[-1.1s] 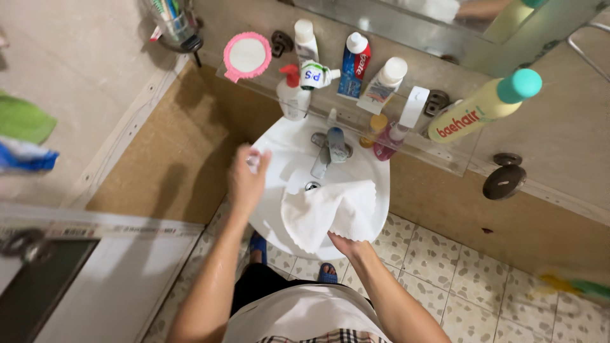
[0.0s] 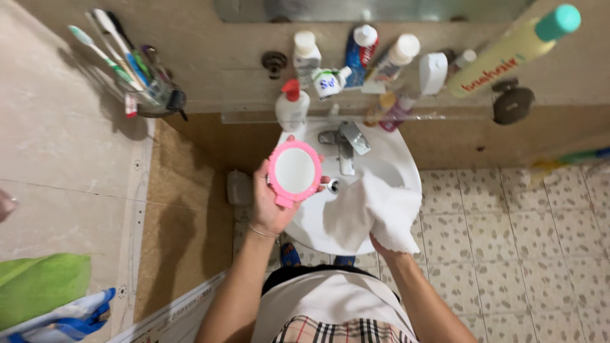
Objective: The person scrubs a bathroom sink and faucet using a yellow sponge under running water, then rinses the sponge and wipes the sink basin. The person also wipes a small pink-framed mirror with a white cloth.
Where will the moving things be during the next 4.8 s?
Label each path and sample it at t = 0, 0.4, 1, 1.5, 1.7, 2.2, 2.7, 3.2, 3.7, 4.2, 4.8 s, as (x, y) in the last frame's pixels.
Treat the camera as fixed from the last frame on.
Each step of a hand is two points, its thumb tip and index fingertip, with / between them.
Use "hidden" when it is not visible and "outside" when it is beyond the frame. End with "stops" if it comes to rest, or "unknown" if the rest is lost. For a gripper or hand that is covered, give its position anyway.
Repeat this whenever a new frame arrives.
small round pink-framed mirror: (295, 171) (323, 199) (313, 210) (323, 206) (329, 208) (346, 212) (338, 213) (319, 223) (301, 216) (302, 229) (326, 226)
white cloth with scalloped edge: (378, 212) (340, 212) (334, 235) (338, 225) (332, 234) (350, 245) (345, 231) (328, 232) (313, 227) (341, 255) (347, 247)
left hand: (264, 159)/(295, 139) (312, 190)/(333, 174) (295, 195)/(319, 181) (303, 191)/(324, 174) (316, 196)/(339, 182) (346, 223)/(337, 189) (315, 219)/(318, 185) (299, 203)/(317, 188) (281, 204)/(309, 185) (267, 212)/(297, 192) (319, 224)/(304, 206)
right hand: (380, 196)/(371, 184) (316, 225)/(317, 203) (314, 247)/(315, 225) (319, 233)/(324, 210) (313, 249)/(315, 226) (338, 228)/(338, 207) (350, 219)/(341, 207) (317, 252)/(311, 229) (302, 251)/(296, 230) (341, 265)/(342, 247) (333, 255)/(333, 243)

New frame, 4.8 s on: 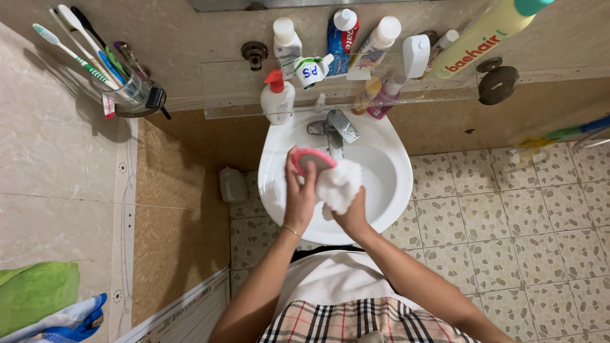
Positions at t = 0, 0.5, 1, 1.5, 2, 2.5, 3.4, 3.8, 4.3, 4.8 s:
small round pink-framed mirror: (313, 161) (297, 173) (294, 176) (294, 170) (298, 166) (286, 155) (290, 169) (296, 179) (283, 168) hidden
white cloth with scalloped edge: (339, 185) (318, 173) (343, 182) (342, 179) (340, 171) (307, 162) (308, 179) (312, 169) (300, 174) (304, 173)
left hand: (308, 162)/(294, 150) (286, 159)/(311, 152) (267, 162)/(299, 148) (263, 153)/(300, 139) (268, 148)/(297, 134) (267, 144)/(294, 134) (274, 152)/(300, 149) (275, 159)/(297, 153) (269, 154)/(294, 146) (286, 156)/(310, 157)
right hand: (326, 194)/(326, 183) (312, 204)/(307, 177) (339, 178)/(336, 172) (341, 168)/(336, 158) (333, 183)/(328, 168) (311, 208)/(305, 176) (317, 196)/(313, 171) (311, 199)/(315, 175) (304, 195)/(301, 170) (312, 203)/(297, 178)

